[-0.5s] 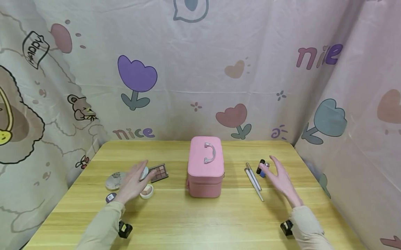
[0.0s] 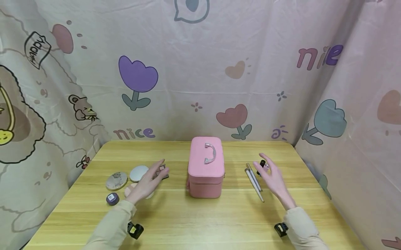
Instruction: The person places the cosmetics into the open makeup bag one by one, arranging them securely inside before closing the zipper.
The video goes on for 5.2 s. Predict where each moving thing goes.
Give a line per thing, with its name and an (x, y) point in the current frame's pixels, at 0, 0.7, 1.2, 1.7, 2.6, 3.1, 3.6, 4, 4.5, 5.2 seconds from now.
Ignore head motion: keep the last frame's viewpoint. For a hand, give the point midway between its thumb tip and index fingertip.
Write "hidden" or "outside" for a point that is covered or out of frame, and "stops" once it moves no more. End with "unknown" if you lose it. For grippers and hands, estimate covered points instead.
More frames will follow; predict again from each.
pink makeup bag with silver handle: (206, 168) (206, 168) (206, 168) (206, 168) (208, 167) (212, 166) (215, 165) (218, 165) stops
left hand: (159, 165) (179, 168) (186, 170) (189, 171) (193, 165) (199, 161) (206, 159) (213, 158) (210, 162) (186, 167)
right hand: (256, 159) (232, 166) (221, 168) (219, 168) (224, 167) (228, 164) (229, 163) (231, 162) (238, 160) (246, 154)

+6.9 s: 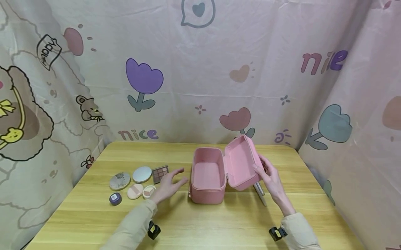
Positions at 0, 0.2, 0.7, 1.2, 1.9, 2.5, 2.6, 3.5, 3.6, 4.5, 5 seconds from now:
brown eyeshadow palette: (161, 174) (161, 174) (161, 174) (162, 174) (162, 174) (168, 168) (171, 166) (199, 155) (203, 155) (212, 161) (213, 161)
left hand: (181, 175) (171, 173) (160, 173) (157, 175) (156, 175) (163, 168) (165, 167) (195, 156) (199, 156) (208, 161) (209, 161)

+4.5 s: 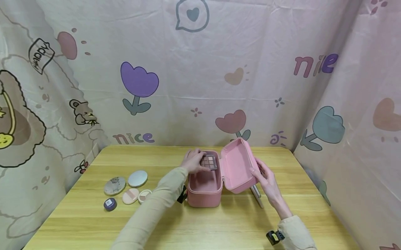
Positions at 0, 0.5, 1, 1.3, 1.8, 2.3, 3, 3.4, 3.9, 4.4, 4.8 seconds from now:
brown eyeshadow palette: (209, 163) (209, 164) (207, 177) stops
plain white round compact: (138, 178) (138, 178) (138, 178) (138, 178) (138, 178) (138, 178) (139, 177) (139, 177) (146, 169) (163, 160) (177, 156)
left hand: (205, 163) (205, 164) (205, 162) (202, 154) (174, 147) (135, 158) (134, 177) (136, 179) (144, 170) (160, 161) (175, 157)

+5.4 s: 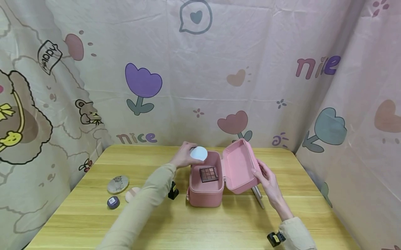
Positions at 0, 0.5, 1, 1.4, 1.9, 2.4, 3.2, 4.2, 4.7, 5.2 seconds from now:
plain white round compact: (199, 154) (207, 158) (209, 161) (210, 164) (209, 171) stops
left hand: (196, 156) (204, 159) (206, 163) (207, 166) (208, 163) (207, 159) (168, 147) (104, 162) (107, 175) (112, 179)

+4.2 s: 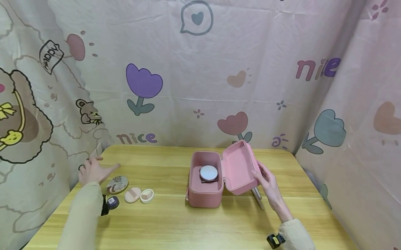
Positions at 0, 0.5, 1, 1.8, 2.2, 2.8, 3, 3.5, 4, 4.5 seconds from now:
grey marbled round compact: (117, 185) (117, 185) (119, 184) (120, 183) (123, 178) (137, 166) (145, 162) (163, 157) (180, 154) (192, 154)
left hand: (104, 161) (106, 175) (112, 179) (114, 183) (116, 178) (133, 166) (140, 163) (160, 159) (176, 156) (189, 155)

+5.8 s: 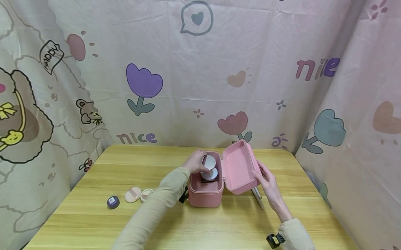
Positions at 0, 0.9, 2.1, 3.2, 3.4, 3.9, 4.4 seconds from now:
grey marbled round compact: (208, 162) (210, 167) (209, 171) stops
left hand: (205, 167) (205, 172) (205, 156) (158, 180) (151, 188) (146, 197) (145, 201)

